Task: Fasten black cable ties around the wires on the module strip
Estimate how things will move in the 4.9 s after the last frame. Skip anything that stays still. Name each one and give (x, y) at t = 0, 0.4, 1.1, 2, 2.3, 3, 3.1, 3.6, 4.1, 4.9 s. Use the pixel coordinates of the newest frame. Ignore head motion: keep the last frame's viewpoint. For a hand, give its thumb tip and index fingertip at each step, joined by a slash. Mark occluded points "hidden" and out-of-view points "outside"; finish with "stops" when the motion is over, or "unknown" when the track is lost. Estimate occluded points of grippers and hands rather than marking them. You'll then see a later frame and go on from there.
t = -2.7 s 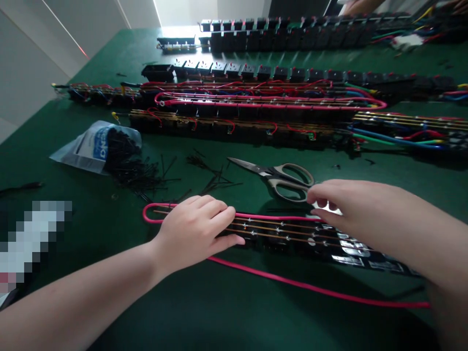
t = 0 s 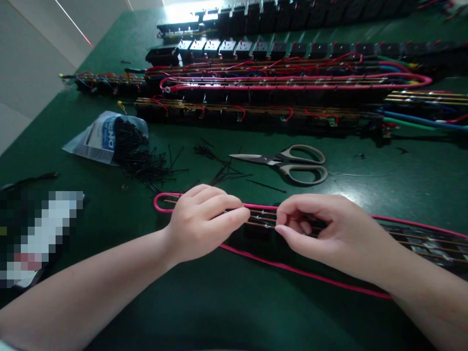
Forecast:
black cable tie: (263, 222) (256, 223) (256, 222) (255, 226) (260, 222) (259, 216) (259, 217) (254, 223) (257, 215) (257, 214)
black module strip with red wire loop: (316, 228) (311, 228) (307, 227) (305, 227) (305, 228) (306, 227) (306, 227) (302, 231) (304, 231) (306, 232)
left hand: (242, 210)/(246, 215) (240, 207)/(241, 214) (242, 212)/(242, 216) (245, 216)/(243, 216) (256, 226)/(245, 200) (253, 218)/(235, 195) (253, 219)/(235, 199) (260, 230)/(245, 214) (260, 232)/(251, 211) (257, 234)/(252, 213)
right hand: (277, 227)/(280, 235) (276, 226)/(269, 231) (275, 221)/(262, 227) (272, 233)/(255, 239) (276, 227)/(264, 238) (280, 225)/(270, 234) (278, 225)/(269, 235) (267, 231)/(262, 243) (269, 223)/(262, 232) (266, 223)/(262, 229)

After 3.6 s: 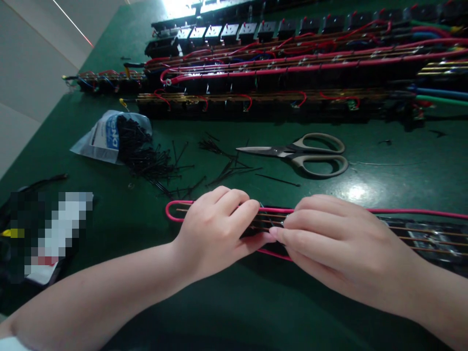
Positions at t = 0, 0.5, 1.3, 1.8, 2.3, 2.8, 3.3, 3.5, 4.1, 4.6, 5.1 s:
black cable tie: (268, 221) (270, 213) (270, 211) (270, 211) (271, 212) (272, 212) (273, 213) (273, 213) stops
left hand: (274, 228)/(257, 211) (273, 231)/(263, 208) (271, 232)/(264, 210) (271, 230)/(262, 214) (271, 232)/(267, 205) (271, 231)/(266, 205) (267, 228)/(265, 204) (265, 226)/(262, 201) (268, 228)/(261, 205) (268, 228)/(259, 209) unknown
right hand: (283, 230)/(277, 242) (284, 221)/(276, 231) (281, 220)/(277, 228) (282, 222)/(276, 233) (282, 221)/(280, 234) (281, 220)/(278, 230) (286, 221)/(286, 235) (288, 222)/(288, 235) (283, 224)/(278, 235) (286, 223)/(283, 237) (281, 222)/(273, 229)

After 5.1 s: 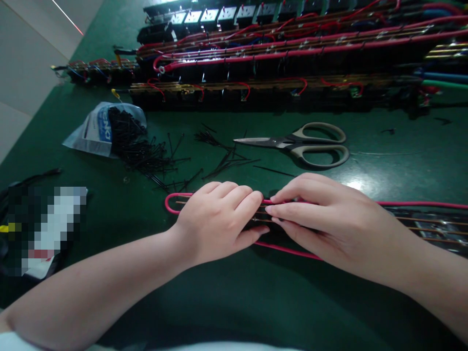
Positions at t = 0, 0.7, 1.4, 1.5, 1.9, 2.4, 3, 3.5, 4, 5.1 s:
black cable tie: (267, 206) (267, 205) (267, 206) (267, 206) (266, 205) (266, 206) (266, 206) (266, 206) (270, 213) (270, 224)
right hand: (279, 213)/(270, 220) (279, 217)/(274, 222) (278, 216)/(274, 222) (279, 217)/(273, 222) (278, 225)/(269, 222) (281, 220)/(269, 221) (279, 215)/(265, 219) (281, 212)/(267, 219) (277, 222)/(270, 229) (281, 236)/(269, 246)

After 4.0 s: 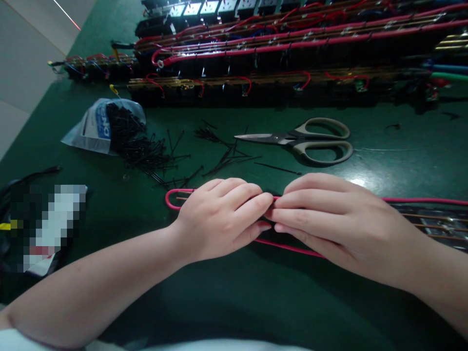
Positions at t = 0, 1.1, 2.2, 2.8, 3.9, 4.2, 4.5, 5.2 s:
black cable tie: (271, 211) (272, 222) (276, 218) (276, 216) (275, 211) (273, 205) (272, 199) (267, 191)
left hand: (269, 216)/(269, 201) (266, 215)/(266, 215) (264, 214)/(269, 209) (264, 216)/(269, 209) (265, 216)/(267, 211) (264, 215)/(267, 210) (265, 215)/(269, 204) (266, 217)/(268, 201)
right hand: (279, 219)/(271, 227) (283, 233)/(271, 243) (277, 232)/(278, 240) (280, 231)/(281, 242) (282, 228)/(279, 237) (278, 225)/(278, 233) (278, 219)/(280, 228) (283, 202)/(275, 211)

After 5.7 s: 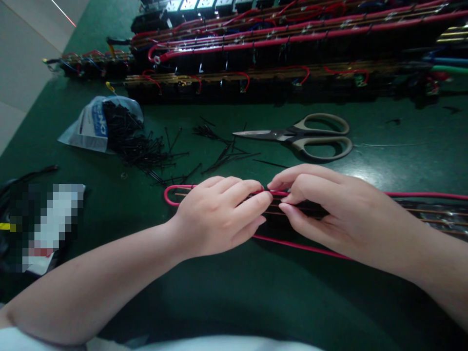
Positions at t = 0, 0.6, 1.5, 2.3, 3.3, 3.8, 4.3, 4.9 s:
black cable tie: (266, 188) (267, 190) (270, 193) (266, 188) (272, 196) (276, 191) (282, 189) (276, 191)
left hand: (265, 213)/(266, 196) (264, 212)/(266, 197) (265, 214)/(267, 196) (266, 213)/(268, 198) (263, 212)/(264, 201) (258, 213)/(278, 171) (255, 208)/(277, 192) (258, 209)/(268, 189)
right hand: (285, 200)/(291, 213) (282, 205)/(292, 223) (280, 206)/(282, 220) (280, 207)/(278, 219) (278, 208)/(276, 218) (279, 205)/(274, 214) (285, 201)/(279, 213) (281, 203)/(279, 214)

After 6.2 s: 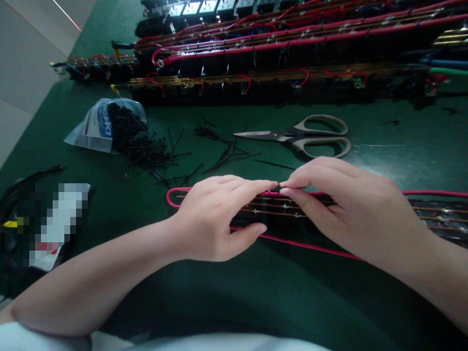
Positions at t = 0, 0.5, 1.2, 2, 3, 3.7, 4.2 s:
right hand: (291, 185)/(290, 197) (289, 189)/(285, 199) (285, 190)/(281, 198) (286, 192)/(279, 200) (284, 194)/(277, 202) (283, 196)/(278, 202) (282, 198)/(274, 203)

